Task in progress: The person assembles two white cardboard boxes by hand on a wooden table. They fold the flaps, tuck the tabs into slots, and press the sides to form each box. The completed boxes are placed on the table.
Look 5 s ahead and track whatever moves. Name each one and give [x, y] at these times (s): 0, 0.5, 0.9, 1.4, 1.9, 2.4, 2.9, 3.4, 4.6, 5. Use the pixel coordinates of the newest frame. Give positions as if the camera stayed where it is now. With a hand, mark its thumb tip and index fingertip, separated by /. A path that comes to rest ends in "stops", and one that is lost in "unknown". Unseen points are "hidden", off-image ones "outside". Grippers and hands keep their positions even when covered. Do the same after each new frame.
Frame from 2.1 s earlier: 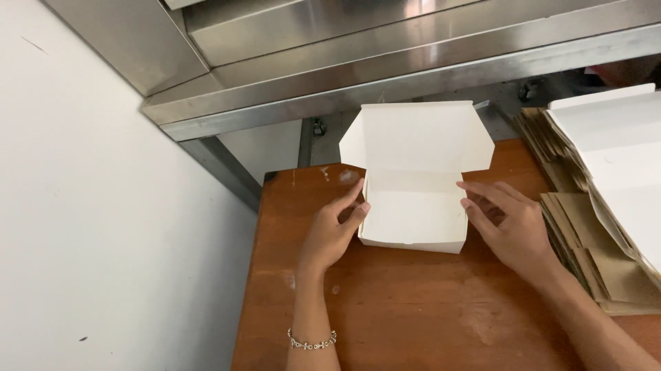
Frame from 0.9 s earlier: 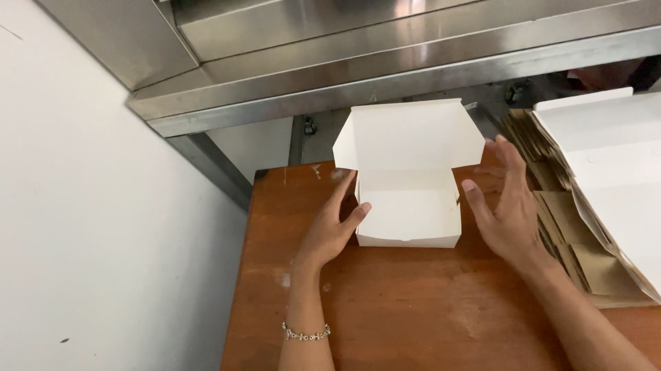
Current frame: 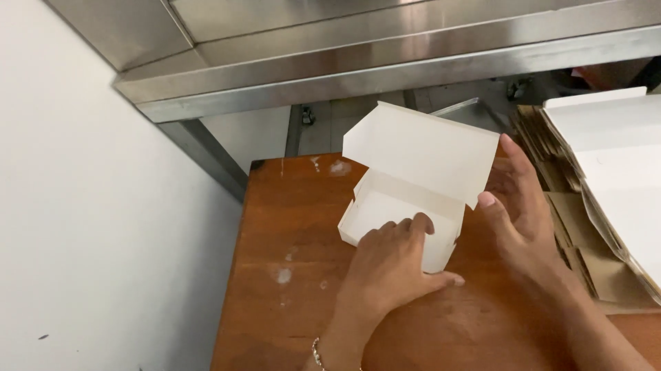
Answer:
white cardboard box: [411, 196] [398, 188] [390, 189] [392, 190] [400, 182] [394, 189] [389, 189] [389, 190] [420, 198] [419, 202]
left hand: [456, 269]/[426, 236] [398, 253]/[407, 243] [392, 244]/[397, 235] [389, 239]/[399, 236] [389, 237]/[404, 228] [400, 238]/[404, 239] [392, 242]/[382, 239] [385, 248]/[386, 231] [353, 199]/[364, 188] [352, 221]/[355, 179]
right hand: [486, 196]/[506, 136] [425, 226]/[440, 183] [419, 227]/[420, 188] [430, 220]/[427, 184] [442, 206]/[445, 173] [438, 216]/[440, 176] [418, 230]/[414, 193] [415, 224]/[409, 201] [487, 198]/[453, 183] [420, 235]/[411, 201]

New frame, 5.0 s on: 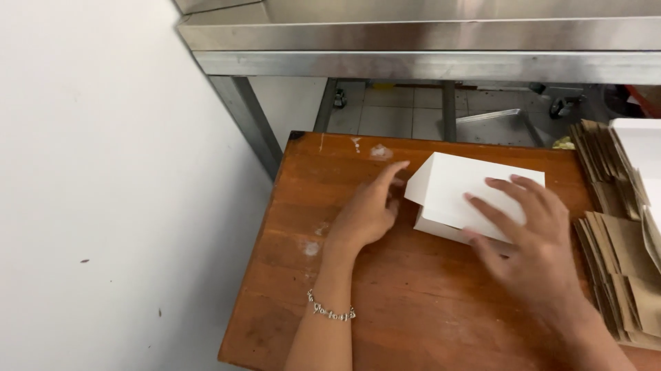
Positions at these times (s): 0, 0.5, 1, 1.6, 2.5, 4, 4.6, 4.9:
white cardboard box: [475, 199] [495, 196] [526, 194] [526, 196] [527, 197] [491, 187] stops
left hand: [397, 206]/[407, 165] [456, 253]/[429, 151] [492, 244]/[466, 149] [503, 256]/[478, 199] [497, 251]/[472, 194] [455, 231]/[457, 167] [451, 222]/[462, 170] [459, 230]/[459, 168]
right hand: [468, 233]/[469, 196] [447, 239]/[444, 208] [491, 211]/[507, 189] [532, 201]/[545, 183] [510, 205]/[524, 190] [521, 223]/[517, 190] [535, 222]/[521, 193] [526, 221]/[523, 193]

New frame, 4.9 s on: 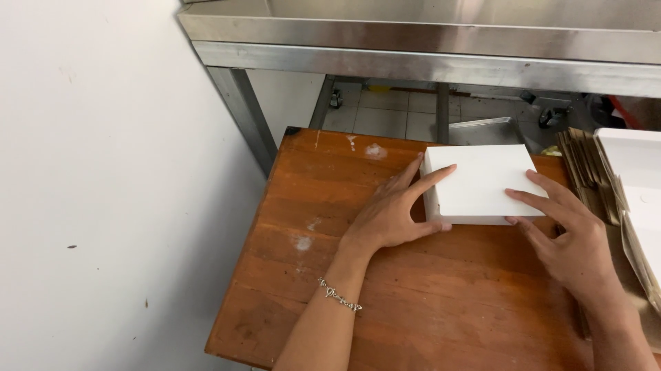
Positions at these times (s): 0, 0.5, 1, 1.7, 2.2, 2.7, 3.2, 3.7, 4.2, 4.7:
white cardboard box: [481, 184] [477, 189] [477, 189] [475, 189] [474, 190] [472, 191] [497, 185] [412, 155] [323, 152] [315, 151]
left hand: [451, 227]/[452, 167] [448, 199]/[447, 166] [450, 194]/[447, 165] [444, 201]/[445, 168] [451, 218]/[445, 171] [453, 220]/[442, 179] [466, 203]/[466, 159] [373, 152]/[359, 118] [287, 146]/[277, 131] [277, 149]/[268, 139]
right hand: [515, 221]/[512, 193] [514, 217]/[517, 188] [510, 214]/[530, 172] [519, 216]/[512, 190] [505, 228]/[507, 199] [512, 221]/[511, 197] [534, 204]/[561, 157] [510, 210]/[531, 165] [497, 216]/[506, 176] [497, 220]/[503, 180]

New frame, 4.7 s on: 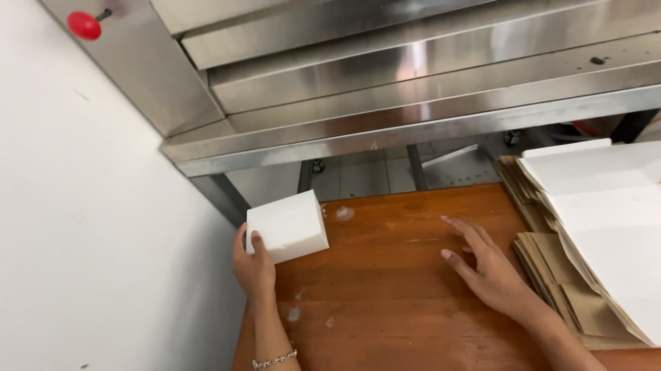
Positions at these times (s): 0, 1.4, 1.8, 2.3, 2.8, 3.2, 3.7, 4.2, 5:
white cardboard box blank: [611, 229] outside [612, 246] [450, 284] [430, 279] [424, 277] [416, 274] stops
left hand: [252, 234]/[246, 226] [460, 262]/[470, 251] [461, 250]/[467, 235] [393, 246]/[388, 202] [370, 232]/[354, 196] [420, 246]/[429, 241] [458, 293]/[479, 276] [468, 294]/[461, 284] [469, 299]/[467, 288]
right hand: [447, 253]/[444, 218] [616, 245]/[601, 254] [523, 264]/[520, 267] [430, 276]/[425, 277] [488, 253]/[485, 245] [473, 250]/[478, 264] [467, 245]/[484, 279] [462, 230]/[461, 215] [452, 235]/[446, 212]

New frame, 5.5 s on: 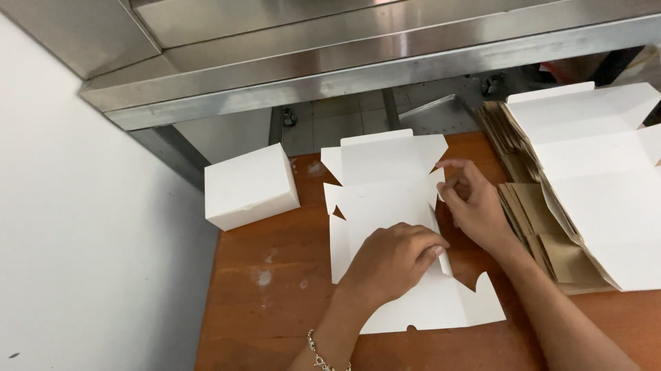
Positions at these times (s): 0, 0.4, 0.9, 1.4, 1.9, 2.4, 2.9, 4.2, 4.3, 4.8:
left hand: [438, 253]/[441, 246] [438, 250]/[436, 231] [441, 252]/[434, 225] [445, 247]/[432, 224] [450, 248]/[436, 223] [452, 248]/[436, 225] [447, 250]/[430, 226] [449, 283]/[437, 207] [445, 282]/[437, 210] [440, 282]/[438, 208]
right hand: [446, 184]/[439, 169] [450, 183]/[447, 178] [442, 203]/[447, 200] [448, 203]/[452, 204] [446, 203]/[450, 202] [446, 202]/[451, 202] [443, 219]/[453, 219] [446, 220]/[456, 232] [445, 221]/[451, 230] [487, 246]/[493, 246]

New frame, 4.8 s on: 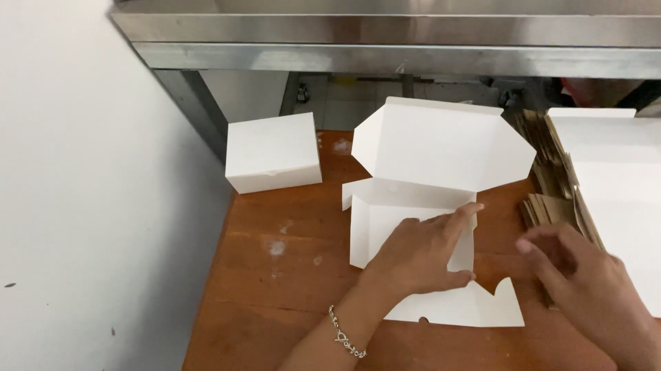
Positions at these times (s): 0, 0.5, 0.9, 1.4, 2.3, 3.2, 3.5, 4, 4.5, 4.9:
white cardboard box blank: [416, 220] [418, 217] [412, 216] [406, 210] [409, 202] [413, 196] [415, 192] [419, 189] [419, 184] [423, 185]
left hand: [470, 278]/[479, 204] [471, 277]/[481, 208] [464, 272]/[476, 202] [471, 217]/[457, 200] [455, 219]/[460, 193] [458, 214]/[463, 189] [455, 212]/[467, 190] [457, 208]/[471, 186] [476, 202]/[480, 172] [465, 215]/[488, 166]
right hand: [520, 249]/[522, 251] [518, 337]/[504, 322] [499, 295]/[496, 308] [500, 283]/[497, 304] [495, 237]/[492, 258] [492, 224]/[492, 247] [490, 218]/[494, 242] [498, 219]/[495, 232] [493, 218]/[501, 247] [495, 226]/[491, 224]

